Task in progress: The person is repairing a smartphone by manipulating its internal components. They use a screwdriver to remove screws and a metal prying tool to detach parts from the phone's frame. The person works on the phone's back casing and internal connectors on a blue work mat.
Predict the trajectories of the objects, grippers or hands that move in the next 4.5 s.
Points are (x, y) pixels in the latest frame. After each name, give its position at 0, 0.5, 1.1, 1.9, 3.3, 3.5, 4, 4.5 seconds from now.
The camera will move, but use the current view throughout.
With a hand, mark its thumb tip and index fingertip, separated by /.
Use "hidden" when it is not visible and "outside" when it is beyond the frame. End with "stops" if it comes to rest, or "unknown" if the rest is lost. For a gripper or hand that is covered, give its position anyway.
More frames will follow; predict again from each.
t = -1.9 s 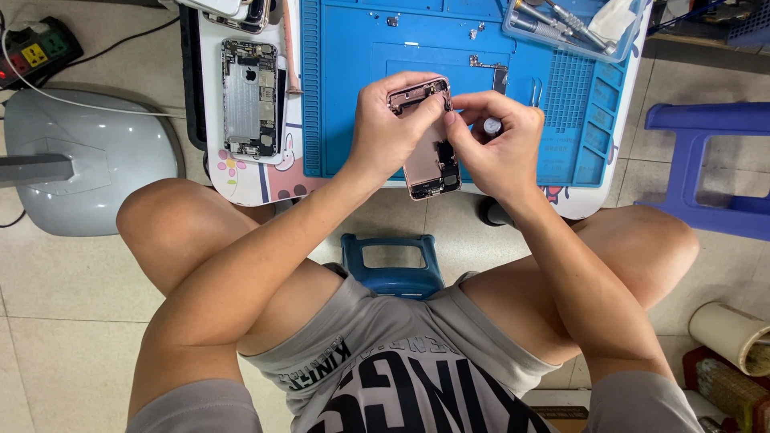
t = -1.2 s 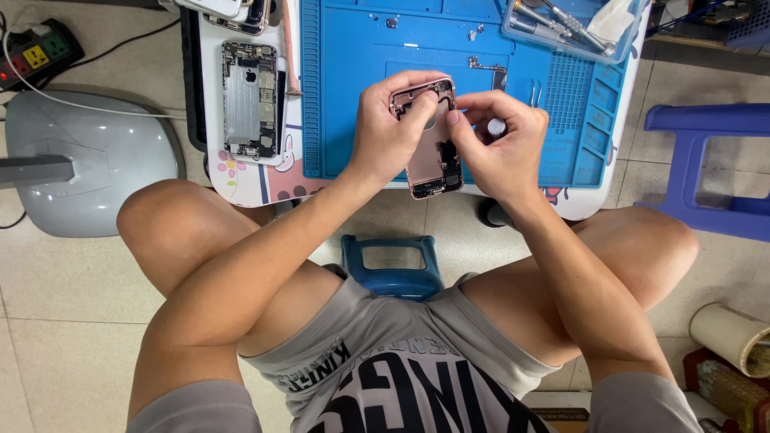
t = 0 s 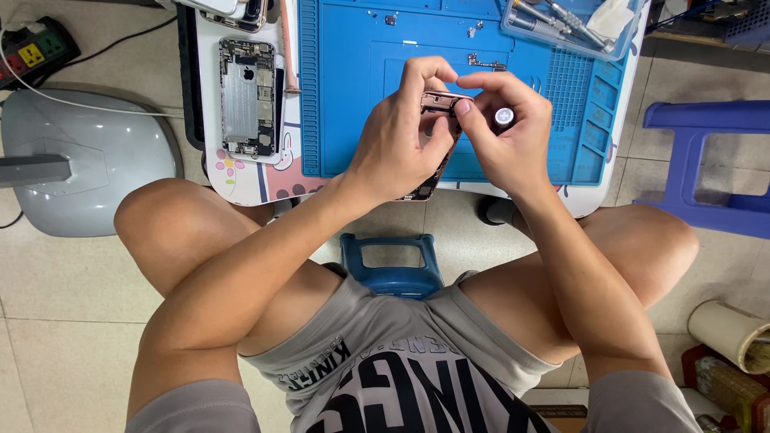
rose-gold phone back casing: (433, 135) (431, 125) (427, 134) (438, 139) (438, 135) (433, 127) (431, 100) (425, 102)
silver precision screwdriver: (502, 118) (501, 125) (499, 122) (513, 119) (512, 134) (508, 128) hidden hidden
left hand: (447, 118)/(449, 81) (451, 115)/(454, 81) (444, 120)/(441, 77) (439, 99)/(454, 83) (457, 153)/(463, 112) (455, 141)/(457, 107) (408, 108)/(428, 95) (402, 101)/(407, 103)
right hand: (463, 99)/(460, 86) (458, 104)/(454, 103) (460, 107)/(457, 115) (477, 101)/(478, 111) (479, 120)/(475, 122) (474, 107)/(470, 110) (441, 97)/(451, 109) (439, 100)/(453, 113)

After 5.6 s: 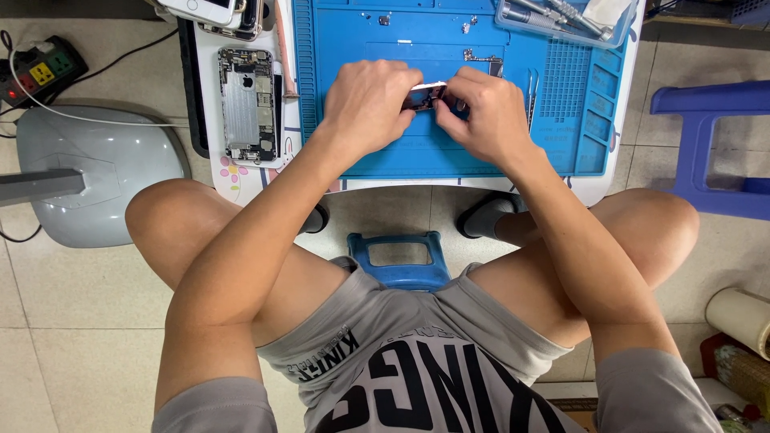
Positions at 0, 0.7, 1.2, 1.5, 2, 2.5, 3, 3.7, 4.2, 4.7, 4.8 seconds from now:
silver precision screwdriver: hidden hidden (562, 60) (641, 6) outside (581, 6) stops
curved metal tweezers: (533, 102) (533, 102) (533, 102) (533, 102) (533, 102) (533, 102) (533, 129) (637, 88) stops
right hand: (441, 101)/(452, 109) (440, 102)/(455, 109) (538, 46)/(522, 40) outside/(683, 26) outside (562, 74)/(541, 68) (540, 101)/(536, 109) (599, 73)/(606, 73) (593, 72)/(596, 75) stops

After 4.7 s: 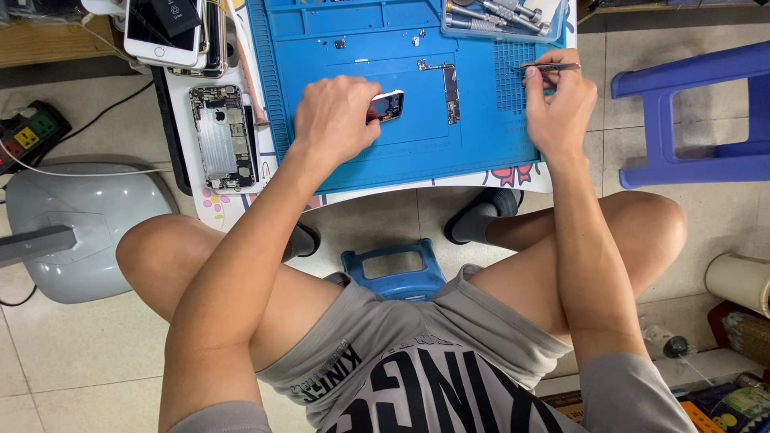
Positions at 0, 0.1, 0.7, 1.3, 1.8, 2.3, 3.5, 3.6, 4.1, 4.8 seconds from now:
curved metal tweezers: (549, 67) (549, 66) (547, 63) (546, 63) (549, 63) (446, 112) (447, 119) (446, 121) stops
right hand: (535, 67)/(536, 68) (535, 66)/(537, 66) (532, 63)/(535, 59) (531, 64)/(535, 62) (531, 62)/(536, 61) (430, 116)/(435, 113) (434, 123)/(438, 118) stops

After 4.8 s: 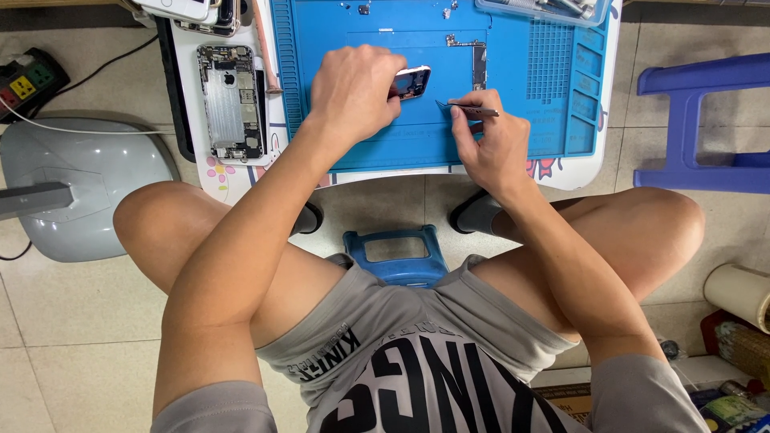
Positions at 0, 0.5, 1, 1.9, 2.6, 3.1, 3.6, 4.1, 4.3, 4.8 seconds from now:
curved metal tweezers: (473, 109) (474, 111) (466, 116) (463, 119) (459, 99) (448, 95) stops
right hand: (455, 108)/(459, 102) (456, 111)/(461, 105) (459, 120)/(456, 106) (456, 119)/(455, 114) (440, 101)/(446, 98) (430, 97)/(435, 96) stops

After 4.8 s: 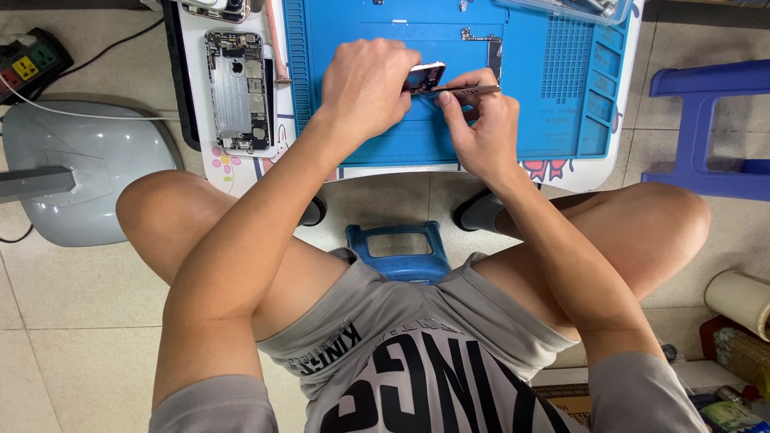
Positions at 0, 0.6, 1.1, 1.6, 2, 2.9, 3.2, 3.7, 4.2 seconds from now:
silver precision screwdriver: hidden hidden outside outside outside outside (469, 63) (443, 56) (439, 54)
curved metal tweezers: (462, 89) (555, 76) (535, 82) (520, 74) stops
right hand: (443, 92)/(447, 90) (549, 78)/(542, 70) (521, 117)/(525, 89) (582, 32)/(579, 17) outside outside (468, 63)/(469, 60) (441, 57)/(445, 54) (432, 56)/(441, 55)

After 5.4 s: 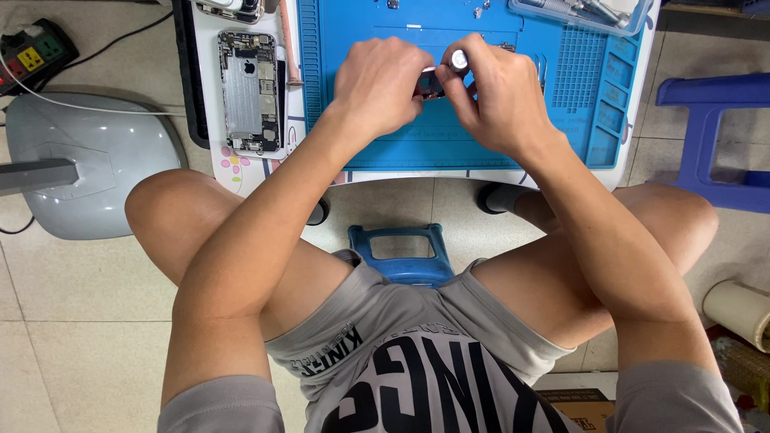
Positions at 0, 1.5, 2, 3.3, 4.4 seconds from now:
silver precision screwdriver: (454, 66) (455, 65) (455, 66) (432, 46) hidden
left hand: (407, 92)/(409, 92) (408, 91)/(409, 90) (410, 91)/(409, 90) (415, 90)/(400, 76) (414, 93)/(400, 80)
right hand: (444, 66)/(453, 69) (445, 65)/(455, 65) (445, 66)/(454, 69) (422, 42)/(434, 39) (435, 43)/(422, 34)

